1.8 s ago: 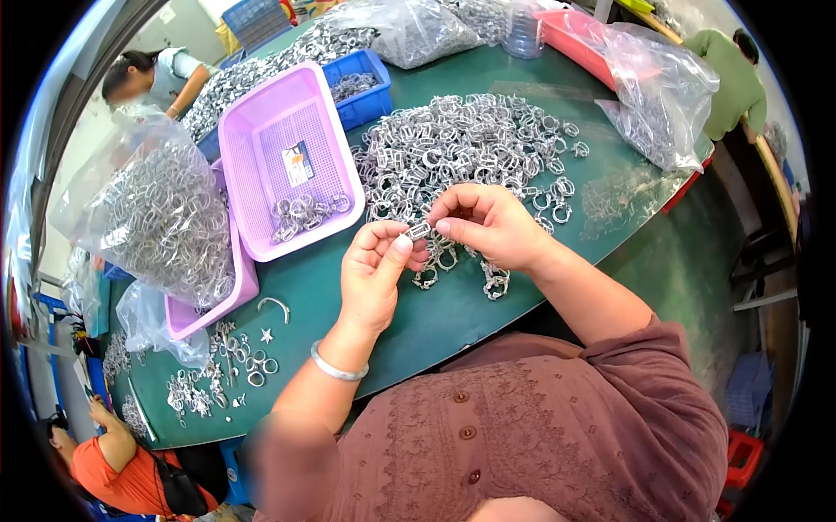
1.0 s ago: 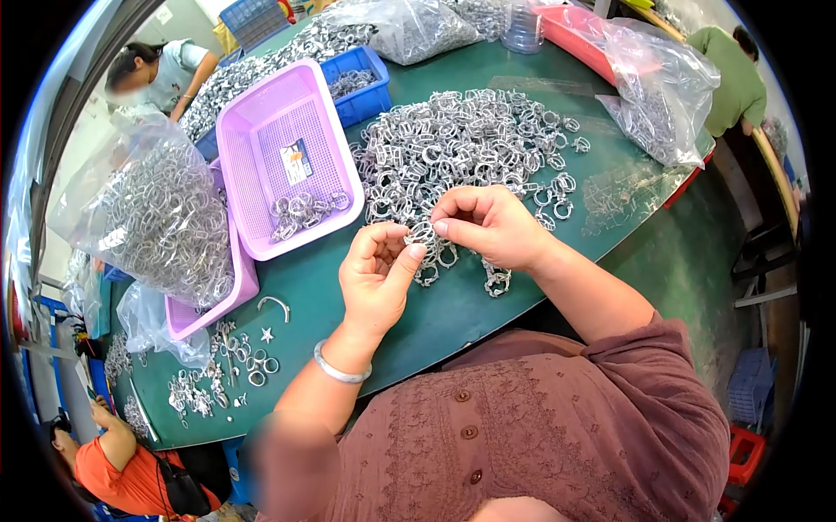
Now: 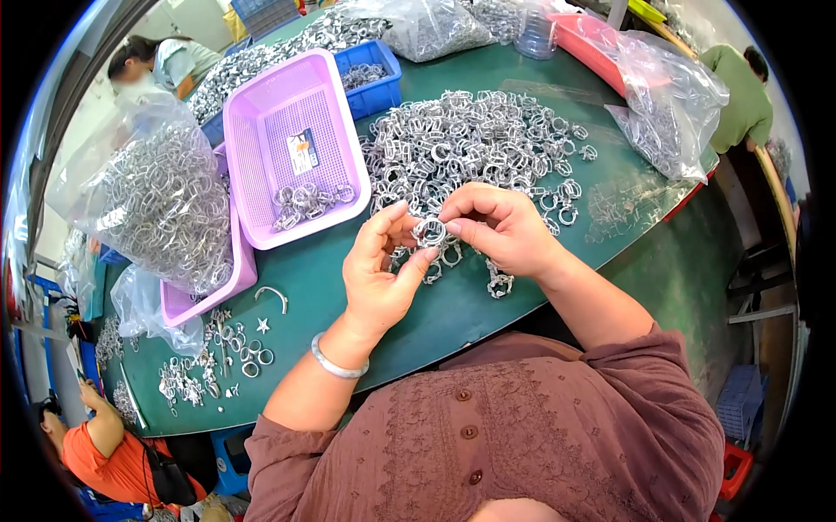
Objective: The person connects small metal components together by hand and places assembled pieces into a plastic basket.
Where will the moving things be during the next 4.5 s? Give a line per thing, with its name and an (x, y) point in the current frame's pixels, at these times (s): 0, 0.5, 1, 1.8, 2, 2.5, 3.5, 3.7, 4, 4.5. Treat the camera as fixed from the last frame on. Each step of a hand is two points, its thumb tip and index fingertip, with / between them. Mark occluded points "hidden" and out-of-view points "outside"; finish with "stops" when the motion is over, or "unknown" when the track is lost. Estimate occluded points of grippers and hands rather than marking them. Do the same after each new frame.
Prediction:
silver metal ring clasp: (430, 232) (417, 217) (344, 198) hidden hidden hidden hidden hidden hidden hidden
silver metal ring clasp: hidden hidden hidden hidden hidden hidden (463, 246) (465, 223) (468, 230) (466, 232)
left hand: (432, 254)/(402, 201) (418, 235)/(409, 206) (360, 201)/(343, 175) (453, 287)/(444, 237) (450, 293)/(435, 246) (468, 287)/(461, 258) (457, 265)/(457, 230) (464, 246)/(460, 198) (455, 244)/(452, 190) (449, 244)/(436, 181)
right hand: (451, 227)/(445, 223) (470, 221)/(468, 213) (497, 283)/(482, 257) (488, 274)/(473, 262) (496, 274)/(482, 263) (500, 270)/(496, 249) (480, 257)/(473, 227) (481, 232)/(469, 213) (479, 232)/(466, 214) (476, 233)/(464, 217)

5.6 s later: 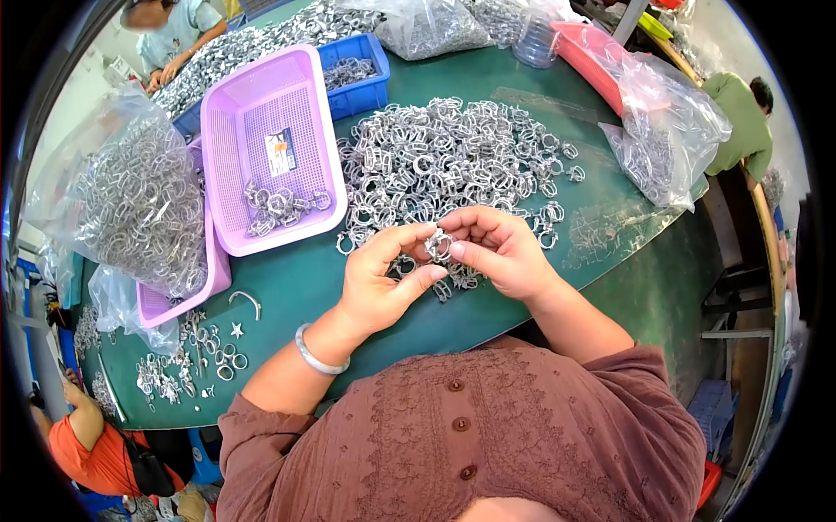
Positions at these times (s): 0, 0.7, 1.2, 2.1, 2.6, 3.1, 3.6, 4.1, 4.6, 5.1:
silver metal ring clasp: (439, 245) (452, 252) (451, 253) (443, 241) (442, 244) (439, 245) (433, 241) (419, 230) hidden hidden
left hand: (434, 270)/(431, 228) (448, 269)/(444, 244) (448, 268)/(440, 246) (429, 258)/(423, 236) (425, 261)/(421, 235) (430, 265)/(415, 218) (423, 259)/(412, 212) (406, 242)/(415, 216) (288, 168)/(275, 148) (412, 247)/(415, 230)
right hand: (454, 248)/(441, 226) (451, 242)/(431, 236) (450, 244)/(432, 238) (460, 230)/(444, 224) (459, 235)/(445, 221) (458, 250)/(446, 208) (459, 250)/(448, 206) (463, 246)/(450, 208) (465, 240)/(461, 225) (450, 264)/(459, 243)

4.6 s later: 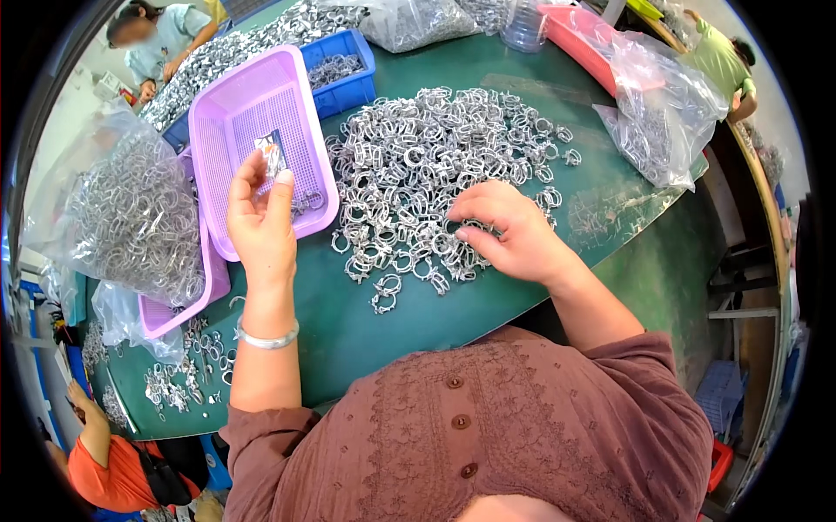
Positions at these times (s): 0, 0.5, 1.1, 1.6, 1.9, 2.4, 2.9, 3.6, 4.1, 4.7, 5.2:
silver metal ring clasp: hidden hidden (427, 252) (422, 237) (420, 237) (425, 245) (418, 252) (419, 251) (416, 249) (414, 248) (417, 240)
left hand: (279, 171)/(264, 151) (408, 242)/(411, 224) (420, 264)/(416, 249) (420, 255)/(420, 223) (420, 252)/(414, 221) (426, 259)/(415, 230) (430, 261)/(407, 246) (429, 261)/(406, 250) (421, 252)/(398, 245) (419, 250)/(397, 244) (421, 255)/(407, 235)
right hand: (462, 231)/(457, 217) (448, 257)/(456, 235) (453, 255)/(453, 231) (452, 256)/(442, 228) (460, 251)/(448, 228) (443, 257)/(434, 239) (438, 255)/(428, 242) (437, 253)/(430, 241) (434, 251)/(424, 238) (435, 248)/(422, 236) (434, 245)/(427, 231)

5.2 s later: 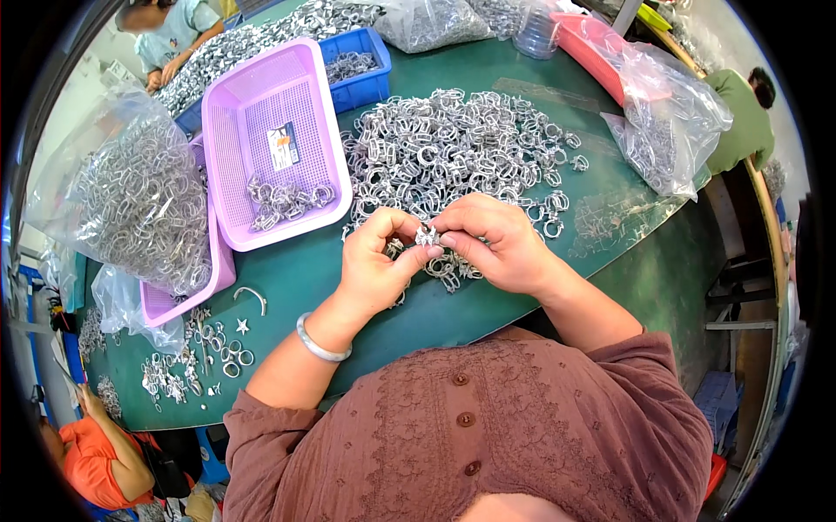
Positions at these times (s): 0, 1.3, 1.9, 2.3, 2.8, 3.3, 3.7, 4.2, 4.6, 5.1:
silver metal ring clasp: (427, 236) (431, 226) (395, 201) (404, 209) (412, 210) (441, 239) (430, 234) (436, 259) (424, 257) (412, 243)
silver metal ring clasp: hidden hidden hidden hidden (472, 187) (449, 206) (455, 235) (450, 261) (448, 251) (432, 233)
left hand: (430, 252)/(417, 231) (426, 241)/(423, 211) (397, 215)/(393, 199) (404, 223)/(402, 202) (410, 226)/(406, 208) (436, 254)/(436, 237) (423, 242)/(429, 226) (427, 261)/(444, 237) (433, 258)/(440, 240) (414, 242)/(418, 215)
right hand: (444, 241)/(438, 228) (451, 228)/(443, 213) (461, 241)/(457, 221) (463, 242)/(457, 226) (483, 192)/(467, 177) (461, 197)/(442, 185) (455, 229)/(443, 224) (453, 250)/(439, 247) (458, 239)/(440, 237) (445, 245)/(439, 227)

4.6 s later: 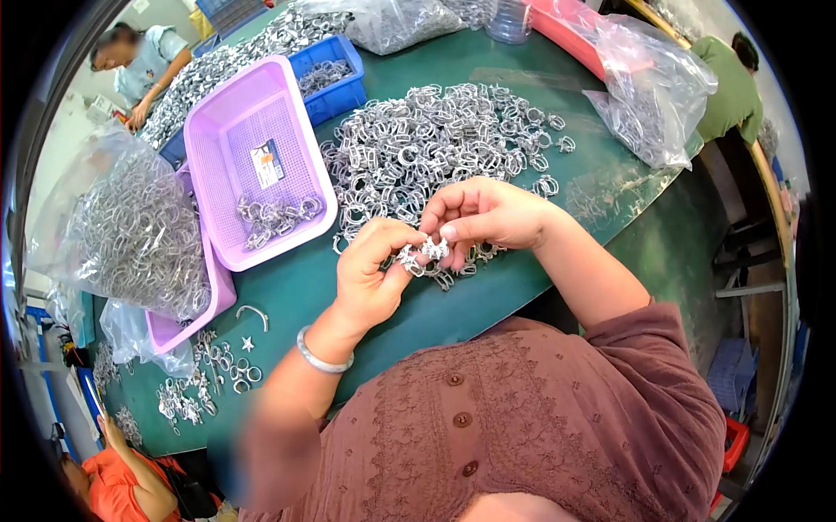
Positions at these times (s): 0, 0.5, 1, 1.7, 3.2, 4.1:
silver metal ring clasp: (413, 258) (401, 245) (410, 247) (409, 246) (400, 242) (406, 231)
silver metal ring clasp: (436, 249) (418, 234) (424, 234) (424, 233) (433, 221) (447, 225)
left hand: (423, 258)/(426, 240) (402, 244)/(402, 217) (391, 248)/(404, 220) (393, 247)/(402, 222) (399, 239)/(393, 224) (400, 239)/(394, 223)
right hand: (444, 237)/(427, 236) (433, 244)/(425, 227) (434, 242)/(426, 226) (434, 241)/(424, 226) (432, 239)/(428, 220) (423, 237)/(413, 222)

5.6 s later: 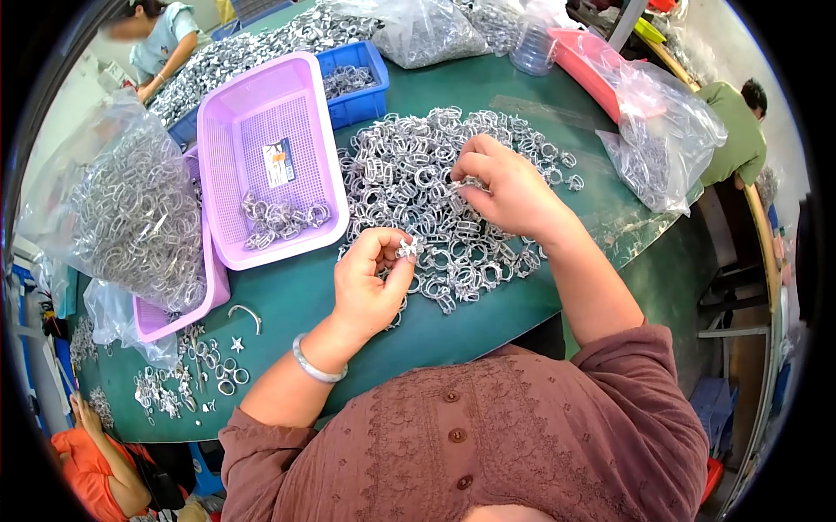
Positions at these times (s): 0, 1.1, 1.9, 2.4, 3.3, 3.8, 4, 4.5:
silver metal ring clasp: (409, 249) (415, 247) (427, 255) (422, 255) (414, 248) (409, 240) (406, 235) (404, 234)
silver metal ring clasp: (465, 187) (429, 218) (448, 223) stops
left hand: (406, 258)/(403, 243) (414, 260)/(408, 239) (413, 265)/(417, 248) (414, 264)/(417, 249) (414, 257)/(408, 242) (410, 254)/(402, 233) (380, 228)/(394, 226) (375, 223)/(392, 230)
right hand: (463, 192)/(463, 181) (449, 224)/(448, 209) (457, 230)/(451, 215) (457, 233)/(452, 217) (453, 238)/(449, 221) (464, 224)/(459, 218) (460, 226)/(454, 216) (460, 220)/(450, 218)

